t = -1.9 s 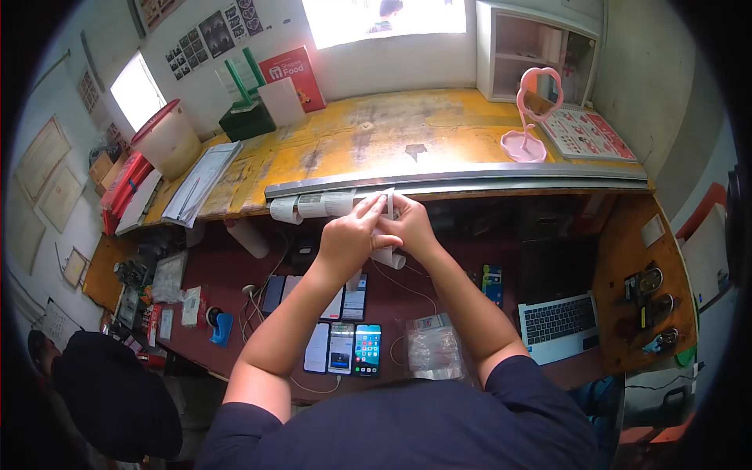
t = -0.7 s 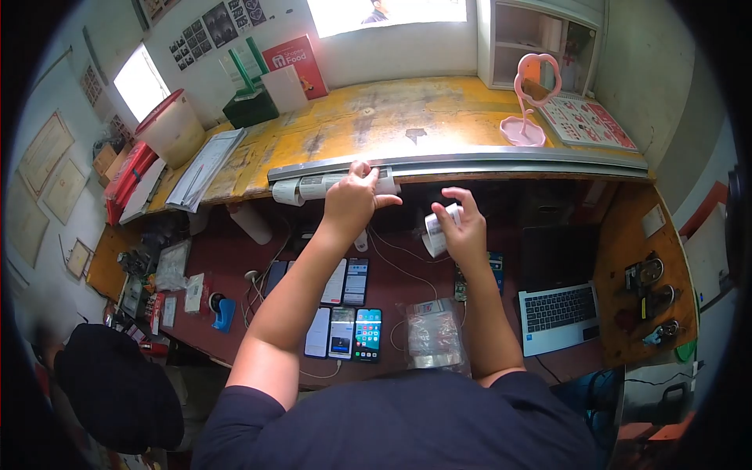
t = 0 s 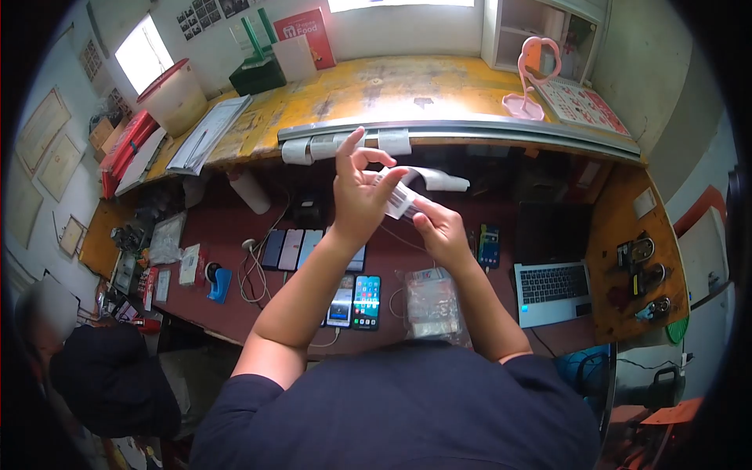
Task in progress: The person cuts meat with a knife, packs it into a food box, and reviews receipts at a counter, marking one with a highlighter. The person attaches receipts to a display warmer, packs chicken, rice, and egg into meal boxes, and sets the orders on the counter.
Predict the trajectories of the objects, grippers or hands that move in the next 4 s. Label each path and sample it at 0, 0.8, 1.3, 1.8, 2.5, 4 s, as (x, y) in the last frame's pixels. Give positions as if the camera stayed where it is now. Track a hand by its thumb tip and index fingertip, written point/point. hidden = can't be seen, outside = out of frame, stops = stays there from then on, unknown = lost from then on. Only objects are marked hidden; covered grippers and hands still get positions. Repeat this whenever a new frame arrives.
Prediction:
long white paper receipt: hidden hidden hidden hidden (376, 232) (450, 146)
short printed order receipt: (402, 197) (366, 259) (337, 315) (313, 275) hidden (487, 206)
left hand: (397, 169)/(359, 128) (362, 279)/(367, 274) (311, 270)/(333, 286) (289, 245)/(296, 259) (359, 289)/(362, 282) (453, 162)/(436, 133)
right hand: (409, 219)/(410, 199) (378, 213)/(370, 207) (407, 185)/(396, 177) (320, 276)/(319, 263) (415, 155)/(413, 157) (499, 177)/(493, 176)

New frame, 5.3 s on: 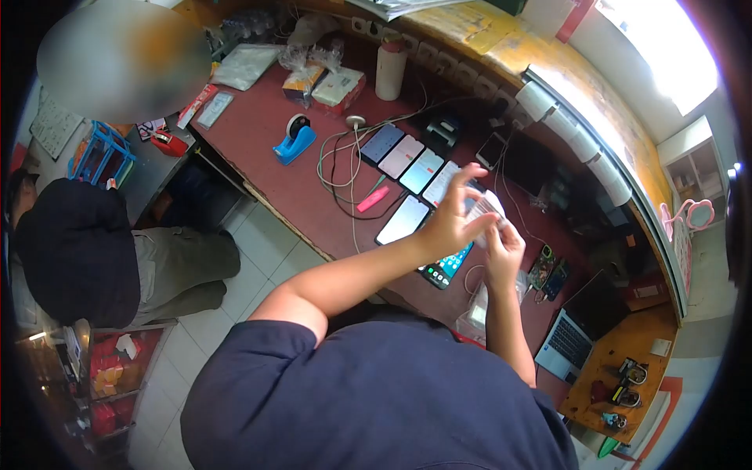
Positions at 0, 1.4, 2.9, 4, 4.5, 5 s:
pink highlighter: (372, 199) (379, 186) (310, 195) (309, 195) (309, 196) (303, 192)
short printed order receipt: (485, 211) (299, 191) (294, 186) stops
left hand: (490, 216)/(474, 167) (293, 196)/(295, 178) (295, 204)/(294, 172) (295, 205)/(294, 172) unknown
right hand: (490, 220)/(485, 211) (368, 191)/(380, 184) (304, 195)/(312, 189) (299, 193)/(311, 196) (299, 193)/(311, 198) (293, 190)/(305, 194)

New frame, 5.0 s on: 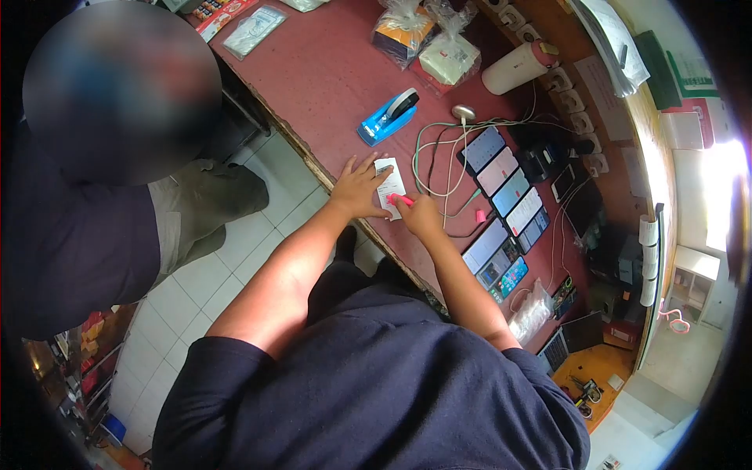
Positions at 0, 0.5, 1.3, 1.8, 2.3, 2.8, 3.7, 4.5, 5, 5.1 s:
pink highlighter: (402, 200) (416, 178) (417, 178) (419, 176) (424, 179) (415, 179) (404, 197) (406, 201) (402, 206) (409, 204)
short printed order receipt: (392, 188) (392, 189) (394, 191) (402, 189) (409, 177) hidden hidden hidden hidden hidden
right hand: (394, 199)/(403, 203) (410, 183)/(409, 185) (406, 193)/(412, 193) (411, 192)/(419, 188) (412, 186)/(418, 187) (407, 191)/(415, 189) (400, 196)/(406, 200) (401, 202)/(407, 206) (399, 206)/(404, 208) (405, 204)/(411, 208)

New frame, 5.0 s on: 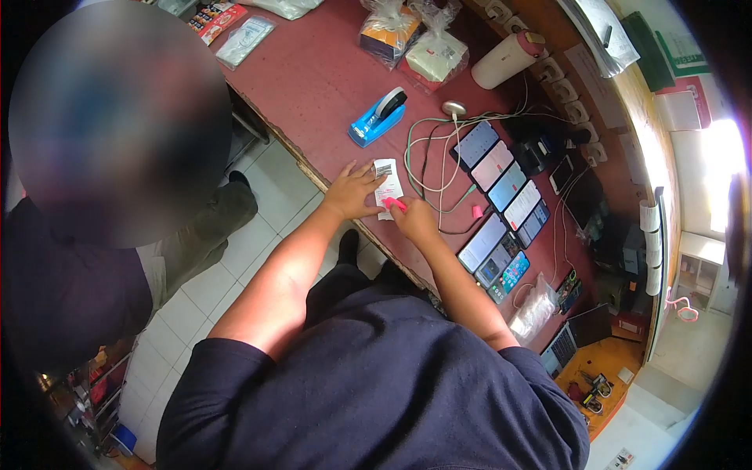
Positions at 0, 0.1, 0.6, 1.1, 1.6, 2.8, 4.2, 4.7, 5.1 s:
pink highlighter: (395, 204) (402, 202) (408, 192) (412, 179) (410, 189) (409, 190) (390, 204) (400, 215) (395, 211)
right hand: (391, 205)/(397, 206) (397, 203)/(404, 206) (403, 194)/(409, 197) (411, 191)/(405, 190) (397, 196)/(411, 190) (409, 198)/(419, 198) (390, 206)/(397, 205) (399, 217)/(406, 213) (395, 215)/(401, 211)

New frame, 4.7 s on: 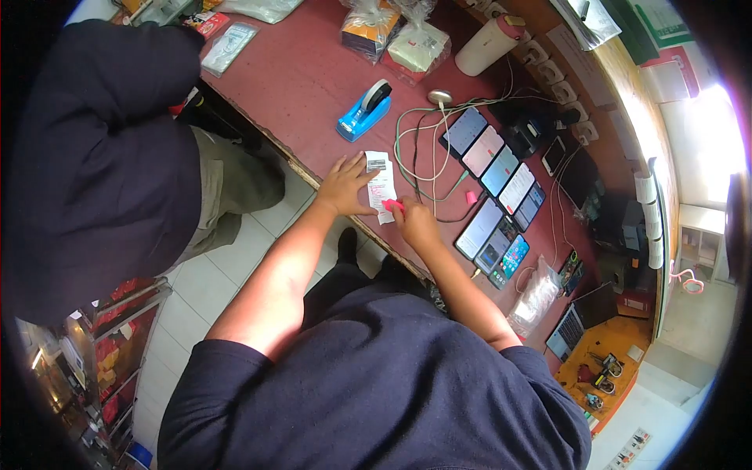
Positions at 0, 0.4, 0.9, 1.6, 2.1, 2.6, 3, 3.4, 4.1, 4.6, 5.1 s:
pink highlighter: (394, 206) (388, 203) (449, 204) (475, 197) (470, 197) (464, 197) (461, 194) (461, 194) hidden hidden hidden
short printed order receipt: hidden hidden hidden hidden hidden hidden hidden hidden (211, 468) outside outside
short printed order receipt: (381, 186) (380, 185) (384, 187) (385, 188) (386, 188) (385, 191) (380, 185) (377, 210) (207, 458) outside outside
left hand: (374, 211)/(377, 170) (375, 211)/(378, 170) (375, 201)/(377, 171) (378, 198)/(380, 171) (379, 199)/(381, 171) (379, 202)/(380, 173) (379, 202)/(380, 174) (389, 226)/(374, 202) (211, 469)/(208, 460) outside outside
right hand: (393, 208)/(399, 204) (389, 205)/(394, 202) (454, 208)/(451, 203) (486, 205)/(485, 200) (474, 186)/(476, 185) (464, 196)/(469, 189) (374, 194)/(396, 163) (380, 215)/(387, 193) (210, 466)/(202, 462) outside outside

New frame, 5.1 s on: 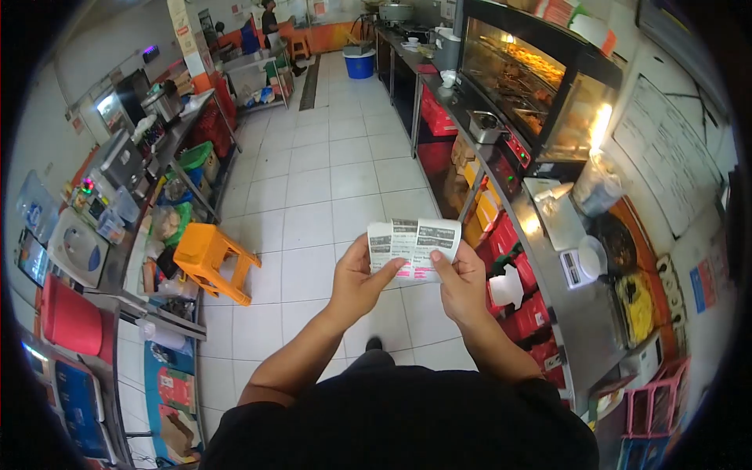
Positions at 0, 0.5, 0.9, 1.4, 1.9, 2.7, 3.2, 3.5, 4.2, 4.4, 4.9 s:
short printed order receipt: (380, 247) (438, 91) (471, 80) (505, 70) (516, 56) (521, 20) (527, 26) (525, 24) (538, 29) (543, 29) (546, 28)
short printed order receipt: (404, 247) (451, 100) (478, 91) hidden hidden (535, 24) (546, 35) (540, 28) (556, 38) stops
short printed order receipt: (436, 248) (466, 108) (489, 100) (563, 56) (568, 44) stops
left hand: (401, 262)/(393, 230) (437, 90)/(446, 91) (473, 80)/(480, 78) (503, 71)/(508, 67) (512, 55)/(517, 53) (517, 19)/(521, 16) (524, 20)/(528, 18) (523, 17)/(527, 17) (541, 26)/(544, 23) (541, 30)/(546, 24) (543, 33)/(549, 25)
right hand: (436, 253)/(430, 237) (462, 108)/(464, 102) (486, 98)/(488, 95) (557, 53)/(563, 45) (558, 32)/(569, 35) (528, 22)/(536, 18) (543, 30)/(549, 28) (533, 23)/(544, 24) (549, 30)/(559, 34) (553, 25)/(563, 22) (622, 160)/(614, 163)

